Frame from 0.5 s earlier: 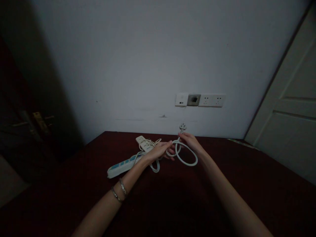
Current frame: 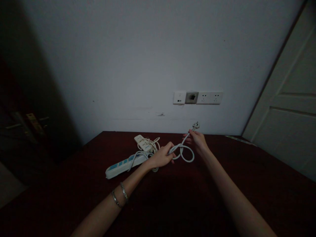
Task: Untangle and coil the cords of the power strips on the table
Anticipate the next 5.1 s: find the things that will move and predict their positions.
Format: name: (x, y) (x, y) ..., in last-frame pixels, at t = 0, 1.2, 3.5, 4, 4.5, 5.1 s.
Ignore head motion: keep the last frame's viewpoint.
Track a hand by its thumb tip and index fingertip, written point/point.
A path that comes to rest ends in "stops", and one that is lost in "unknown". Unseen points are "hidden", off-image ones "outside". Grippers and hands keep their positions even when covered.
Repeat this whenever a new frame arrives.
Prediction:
white and blue power strip with cord: (125, 165) (126, 166) (125, 176) (128, 173) stops
left hand: (174, 155)/(175, 153) (169, 166)/(172, 166) (173, 208)/(167, 215) (174, 180)/(171, 189) (174, 222)/(176, 196) (130, 189)/(139, 159)

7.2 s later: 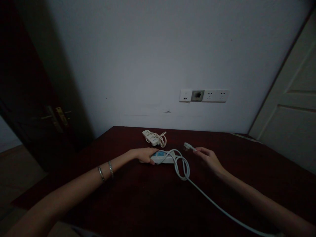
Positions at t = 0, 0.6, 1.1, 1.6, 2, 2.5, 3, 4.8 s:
white and blue power strip with cord: (159, 157) (158, 158) (154, 156) (151, 146) (150, 143) (151, 143) (152, 143) (144, 147)
left hand: (154, 166)/(162, 152) (173, 147)/(174, 143) (180, 157)/(182, 150) (170, 135)/(171, 131) (166, 132)/(166, 128) (169, 132)/(171, 129) (168, 131)/(170, 128) (163, 134)/(167, 134)
right hand: (194, 151)/(195, 153) (202, 155)/(203, 161) (198, 161)/(197, 166) (183, 141)/(183, 143) (174, 137)/(177, 136) (173, 135)/(175, 133) (169, 135)/(168, 134) (240, 117)/(238, 115)

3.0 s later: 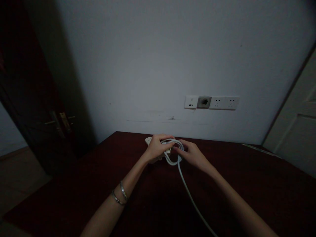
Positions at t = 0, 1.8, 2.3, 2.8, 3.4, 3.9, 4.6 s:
white and blue power strip with cord: (156, 156) (147, 159) (145, 159) (143, 156) (151, 161) (152, 162) (155, 168)
left hand: (174, 144)/(175, 140) (169, 150)/(173, 148) (160, 137)/(162, 132) (156, 134)/(158, 130) (168, 139)/(170, 136) (165, 129)/(172, 134) (170, 134)/(178, 143)
right hand: (175, 148)/(173, 146) (256, 128)/(254, 127) unknown

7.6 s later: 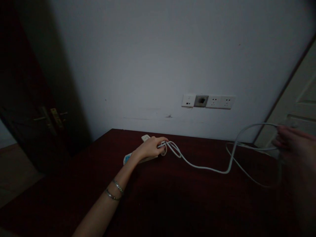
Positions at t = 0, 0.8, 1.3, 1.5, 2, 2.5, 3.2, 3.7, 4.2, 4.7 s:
white and blue power strip with cord: (136, 158) (145, 157) (145, 158) (144, 158) (145, 158) (147, 158) (151, 158) (145, 157) (148, 161) (147, 171)
left hand: (164, 148)/(171, 142) (162, 141)/(167, 137) (161, 138)/(165, 133) (161, 137)/(163, 128) (162, 135)/(162, 133) (162, 134)/(162, 132) (162, 131)/(163, 130) (159, 134)/(161, 132) (165, 137)/(167, 135) (167, 138)/(169, 138)

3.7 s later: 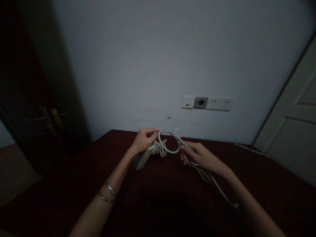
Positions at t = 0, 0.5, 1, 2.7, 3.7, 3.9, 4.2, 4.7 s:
white and blue power strip with cord: (144, 157) (148, 161) (146, 171) (142, 171) (138, 170) (137, 175) (136, 174) (139, 171)
left hand: (159, 134)/(161, 132) (164, 137)/(167, 136) (167, 138)/(169, 139) (165, 140)/(164, 143) (159, 143)/(160, 144) (160, 144)/(164, 144) (161, 150)/(166, 149) (161, 139)/(159, 139)
right hand: (181, 148)/(182, 157) (190, 160)/(187, 158) (175, 165)/(170, 151) (188, 135)/(188, 133) unknown

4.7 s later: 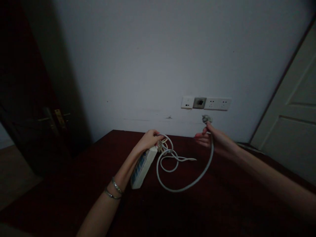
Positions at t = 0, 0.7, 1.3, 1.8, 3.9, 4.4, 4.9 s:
white and blue power strip with cord: (144, 167) (155, 170) (144, 162) (141, 162) (127, 150) (123, 149) (144, 154)
left hand: (164, 137)/(161, 138) (165, 130)/(166, 132) (164, 131)/(162, 136) (163, 132)/(157, 143) (146, 127)/(139, 135) (135, 121)/(129, 130) (151, 120)/(148, 130)
right hand: (206, 122)/(204, 132) (175, 155)/(165, 155) (184, 151)/(177, 159) (200, 145)/(193, 144) unknown

